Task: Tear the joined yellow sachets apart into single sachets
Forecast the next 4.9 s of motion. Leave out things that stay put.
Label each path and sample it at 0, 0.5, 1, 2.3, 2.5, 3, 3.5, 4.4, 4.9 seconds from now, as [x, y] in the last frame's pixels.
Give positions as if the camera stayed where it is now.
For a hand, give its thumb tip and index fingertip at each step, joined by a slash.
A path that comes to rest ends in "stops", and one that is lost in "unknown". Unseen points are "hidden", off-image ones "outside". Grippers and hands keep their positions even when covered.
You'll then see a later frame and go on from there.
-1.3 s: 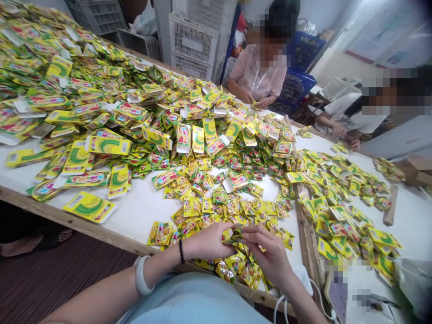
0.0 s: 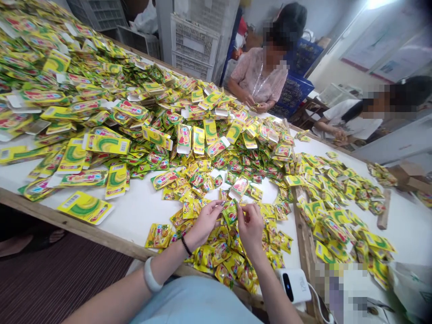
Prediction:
yellow carton: [239, 188] [239, 188] [239, 188] [212, 188] [226, 202] [229, 231] [285, 218] hidden hidden
small bunch of sachets: [229, 212] [235, 213] [251, 221] [266, 208] [272, 199] [243, 226] hidden hidden hidden
small bunch of sachets: hidden hidden hidden hidden hidden hidden hidden [231, 199] [243, 216]
left hand: [226, 206]/[227, 202] [229, 206]/[228, 199] [251, 206]/[259, 203] [222, 187]/[225, 187] [240, 213]/[237, 211] [235, 246]/[241, 236] [242, 227]/[244, 205] [227, 195]/[227, 198] [223, 165]/[224, 160]
right hand: [240, 210]/[239, 214] [244, 216]/[244, 218] [253, 226]/[250, 221] [266, 213]/[266, 208] [268, 205]/[269, 198] [248, 234]/[240, 227] [293, 230]/[287, 226] [241, 203]/[236, 207] [242, 219]/[241, 223]

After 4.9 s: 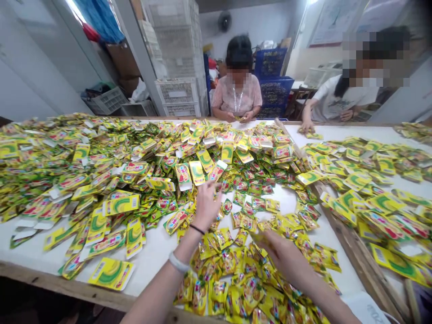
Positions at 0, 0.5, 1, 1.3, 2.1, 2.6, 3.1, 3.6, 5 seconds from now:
yellow carton: [197, 173] [200, 169] [214, 228] [229, 233] [250, 262] [261, 268] [379, 231] hidden hidden
small bunch of sachets: [260, 238] [255, 250] [248, 234] [261, 289] [262, 256] hidden hidden hidden hidden
small bunch of sachets: hidden hidden hidden hidden hidden hidden hidden [227, 211] [253, 231]
left hand: [222, 191]/[221, 185] [205, 178]/[197, 161] [232, 242]/[224, 214] [244, 238]/[247, 234] [265, 281]/[266, 265] [271, 298]/[272, 265] [248, 218]/[241, 203] [229, 209]/[228, 211] [248, 234]/[253, 240]
right hand: [260, 243]/[261, 248] [265, 254]/[257, 254] [255, 257]/[243, 244] [266, 284]/[252, 273] [274, 259]/[274, 263] [280, 272]/[281, 276] [364, 241]/[369, 230] [271, 238]/[264, 235] [265, 227]/[264, 236]

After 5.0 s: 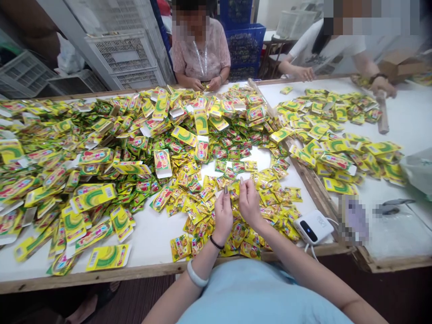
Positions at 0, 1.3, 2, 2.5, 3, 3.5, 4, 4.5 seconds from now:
yellow carton: [163, 164] [211, 189] [220, 205] [234, 216] [351, 139] stops
small bunch of sachets: hidden hidden hidden hidden hidden [222, 176] [216, 181] [226, 196]
left hand: [228, 193]/[234, 197] [204, 191]/[208, 191] [239, 216]/[235, 210] [250, 236]/[250, 220] [200, 186]/[190, 180] [202, 183]/[200, 186] [209, 189]/[213, 192] [182, 197]/[187, 179]
right hand: [242, 184]/[242, 191] [230, 195]/[220, 188] [228, 202]/[221, 202] [242, 224]/[239, 232] [267, 167]/[269, 155] [236, 175]/[233, 177] [224, 190]/[225, 195] [228, 202]/[227, 200]

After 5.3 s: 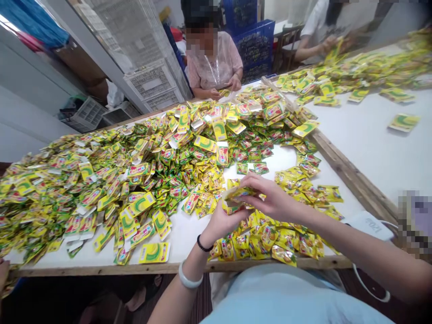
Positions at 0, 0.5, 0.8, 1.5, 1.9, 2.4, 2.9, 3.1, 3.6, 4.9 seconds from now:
yellow carton: [232, 203] [248, 214] [293, 164] hidden hidden hidden hidden hidden hidden hidden
yellow carton: [191, 202] [191, 202] [191, 202] [191, 202] [191, 202] [191, 202] [193, 202] [180, 199] [230, 213] [263, 214]
small bunch of sachets: hidden hidden hidden [264, 164] [260, 184] [254, 193] [263, 202] [264, 194] [237, 193] hidden
left hand: [252, 212]/[248, 205] [265, 236]/[259, 204] [249, 208]/[244, 189] [258, 192]/[260, 178] [252, 184]/[256, 188] [245, 197]/[248, 201] [196, 205]/[188, 201] [191, 201]/[185, 194] [248, 225]/[243, 219] [275, 233]/[272, 222]
right hand: [244, 198]/[237, 194] [260, 225]/[252, 228] [303, 173]/[296, 170] [269, 165]/[267, 166] [271, 184]/[269, 185] [255, 203]/[252, 194] [266, 207]/[264, 207] [264, 201]/[266, 200] [240, 201]/[233, 198] [274, 214]/[264, 213]

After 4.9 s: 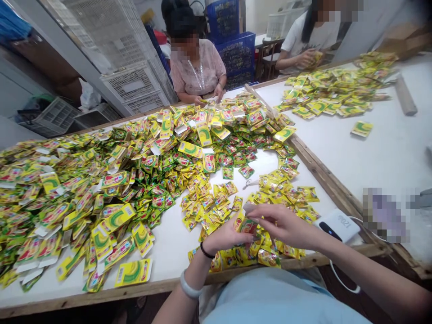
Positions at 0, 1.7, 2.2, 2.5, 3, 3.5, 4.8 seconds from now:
yellow carton: [247, 221] [305, 152] [305, 152] [305, 152] [305, 152] [305, 152] [345, 128]
yellow carton: [209, 161] [209, 161] [209, 161] [208, 162] [232, 198] [242, 207] hidden
small bunch of sachets: hidden [224, 193] [249, 198] [250, 203] [235, 180] hidden hidden
left hand: [259, 241]/[257, 228] [224, 195]/[228, 195] [219, 173]/[215, 168] [213, 159]/[205, 156] [247, 207]/[243, 204] [250, 220]/[251, 208] [240, 219]/[239, 202]
right hand: [258, 221]/[248, 221] [234, 198]/[232, 195] [250, 201]/[248, 202] [256, 203]/[251, 203] [240, 185]/[234, 181] [255, 206]/[252, 209] [293, 140]/[291, 127]

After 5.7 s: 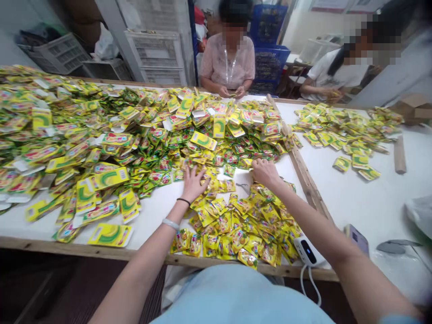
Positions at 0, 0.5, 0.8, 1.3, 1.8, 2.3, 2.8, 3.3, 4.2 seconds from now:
yellow carton: hidden [243, 178] [249, 180] [249, 180] [249, 180] [249, 180] [249, 180] [251, 180] [241, 227]
small bunch of sachets: hidden hidden hidden [226, 195] [220, 200] [222, 193] [267, 197] [296, 198] [253, 226]
left hand: [211, 180]/[208, 171] [180, 181]/[177, 169] [202, 185]/[204, 172] [200, 191]/[192, 182] [199, 190]/[196, 186] [213, 191]/[222, 191] [259, 187]/[261, 183] [257, 193]/[258, 190] [250, 247]/[253, 237]
right hand: [256, 174]/[256, 171] [255, 186]/[248, 179] [225, 205]/[224, 198] [235, 200]/[235, 204] [229, 204]/[229, 209] [229, 199]/[227, 207] [266, 205]/[262, 195] [289, 202]/[288, 194] [264, 231]/[256, 232]

